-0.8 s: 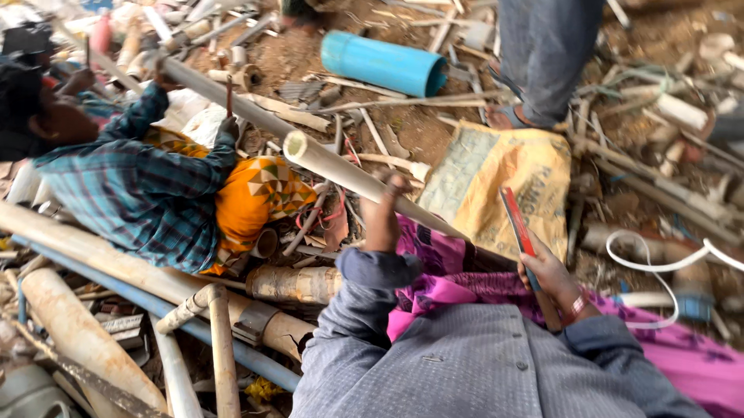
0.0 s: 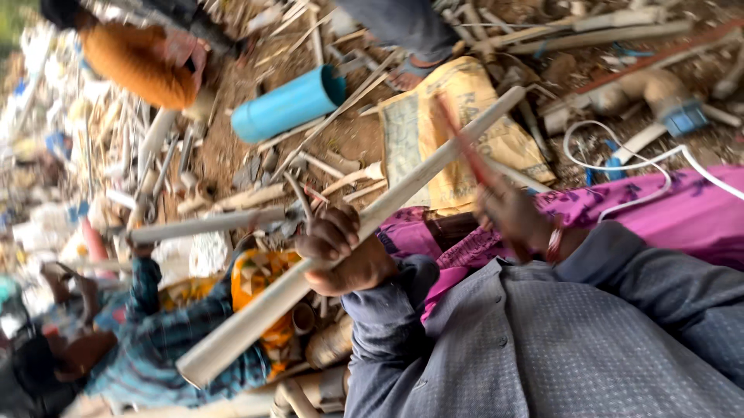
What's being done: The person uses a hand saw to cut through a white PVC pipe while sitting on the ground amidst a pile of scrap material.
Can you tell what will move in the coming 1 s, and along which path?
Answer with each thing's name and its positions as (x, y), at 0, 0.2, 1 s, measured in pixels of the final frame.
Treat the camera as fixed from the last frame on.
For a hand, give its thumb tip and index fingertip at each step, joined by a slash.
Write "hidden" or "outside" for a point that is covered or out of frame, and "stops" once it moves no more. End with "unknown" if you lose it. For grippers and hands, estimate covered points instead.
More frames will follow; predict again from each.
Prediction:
white PVC pipe: (366, 223) (385, 221) (399, 223)
red hand saw blade: (479, 172) (451, 196) (485, 185)
left hand: (305, 272)/(335, 262) (327, 265)/(353, 253) (327, 264)/(358, 249)
right hand: (477, 196)/(476, 162) (458, 221)/(456, 182) (482, 205)/(489, 171)

